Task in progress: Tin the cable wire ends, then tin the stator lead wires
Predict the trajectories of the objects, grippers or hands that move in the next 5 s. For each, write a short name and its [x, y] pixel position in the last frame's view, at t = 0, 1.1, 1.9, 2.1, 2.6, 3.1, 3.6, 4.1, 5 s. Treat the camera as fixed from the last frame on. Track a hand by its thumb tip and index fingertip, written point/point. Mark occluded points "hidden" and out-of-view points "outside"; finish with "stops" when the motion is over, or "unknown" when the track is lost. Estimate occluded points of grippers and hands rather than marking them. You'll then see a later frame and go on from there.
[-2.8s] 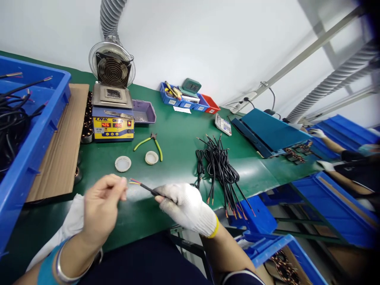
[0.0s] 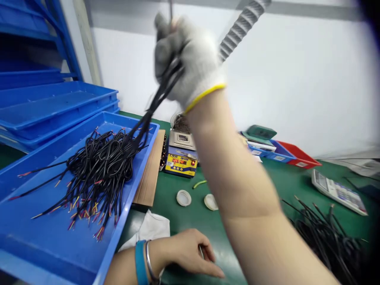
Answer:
black bundled cable with stripped ends: [153, 107] [129, 151] hidden hidden hidden hidden hidden hidden hidden
black bundled cable with stripped ends: hidden hidden hidden [311, 275] [231, 260] [229, 261] [233, 271] [235, 272] [234, 243]
right hand: [182, 36]/[164, 23] [130, 124]/[128, 124] unknown

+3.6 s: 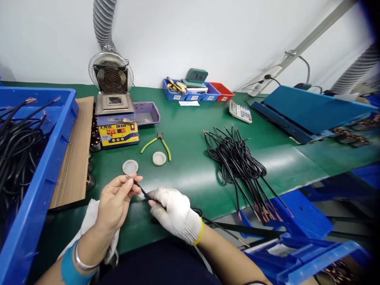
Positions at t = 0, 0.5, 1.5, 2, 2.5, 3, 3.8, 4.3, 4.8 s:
black bundled cable with stripped ends: [172, 211] [174, 211] [170, 190] [160, 169] [161, 134] [160, 122] [159, 94] [193, 118] [183, 196]
left hand: [135, 180]/[134, 178] [134, 178]/[129, 180] [141, 187]/[139, 188] [167, 239]/[163, 225] [166, 241]/[163, 228] [164, 234]/[160, 221] [161, 220]/[157, 212] [161, 221]/[166, 199] [123, 183]/[133, 177]
right hand: [152, 203]/[148, 199] [148, 206]/[145, 202] [159, 181]/[156, 180] [143, 165]/[151, 168] [134, 129]/[144, 132] unknown

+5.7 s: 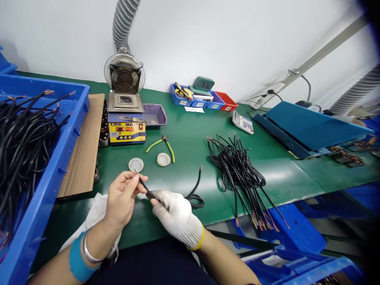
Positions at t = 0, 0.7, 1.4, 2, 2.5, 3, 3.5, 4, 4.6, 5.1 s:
black bundled cable with stripped ends: [189, 201] [190, 200] [181, 168] [162, 154] [164, 146] [166, 130] [168, 110] [171, 81] [170, 76] [84, 47]
left hand: [140, 176]/[137, 177] [143, 176]/[137, 177] [166, 204]/[161, 198] [170, 230]/[167, 220] [170, 230]/[167, 221] [168, 228]/[166, 217] [167, 225]/[164, 215] [167, 223]/[163, 211] [167, 224]/[162, 212] [167, 228]/[161, 214]
right hand: [153, 201]/[151, 204] [152, 206]/[147, 200] [166, 165]/[170, 172] [141, 156]/[149, 155] [143, 147]/[152, 145] unknown

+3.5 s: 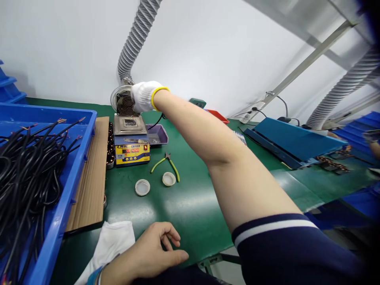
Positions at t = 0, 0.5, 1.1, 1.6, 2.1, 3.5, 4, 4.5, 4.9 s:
black bundled cable with stripped ends: [178, 137] [182, 115] [186, 116] [131, 108] hidden hidden hidden hidden hidden
black bundled cable with stripped ends: hidden hidden hidden hidden hidden [198, 229] [202, 232] [200, 234] [199, 220]

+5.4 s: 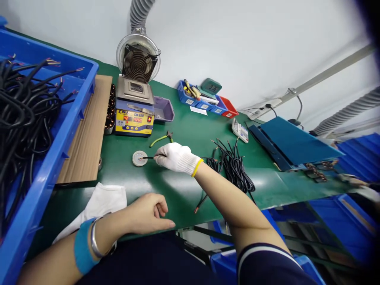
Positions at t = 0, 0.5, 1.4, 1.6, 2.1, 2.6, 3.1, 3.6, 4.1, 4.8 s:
black bundled cable with stripped ends: [181, 161] [181, 155] [196, 150] [215, 129] [192, 65] [192, 76] [236, 119] [197, 196] [190, 195] [198, 195]
left hand: [174, 226]/[166, 216] [174, 229]/[167, 219] [174, 231]/[167, 220] [174, 231]/[167, 220] [172, 223]/[165, 213] [172, 219]/[166, 209] [170, 201]/[178, 179] [150, 169]/[150, 162] [163, 177]/[161, 179] [161, 175]/[155, 176]
right hand: [158, 159]/[158, 161] [160, 152]/[162, 154] [158, 167]/[160, 171] [163, 138]/[166, 139] [145, 74]/[146, 66] [164, 63]/[169, 67] [295, 38]/[277, 47] [234, 182]/[226, 182] [232, 189]/[246, 183] [161, 199]/[158, 199]

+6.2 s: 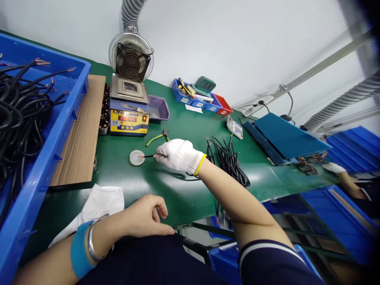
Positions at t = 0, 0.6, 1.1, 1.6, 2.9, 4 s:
black bundled cable with stripped ends: [184, 169] [188, 167] [184, 109] [162, 101] hidden hidden
black bundled cable with stripped ends: [225, 171] [225, 171] [225, 171] [225, 171] [225, 171] [200, 195]
right hand: [156, 155]/[162, 158] [154, 154]/[160, 152] [159, 86]/[161, 81] [140, 74]/[136, 71] unknown

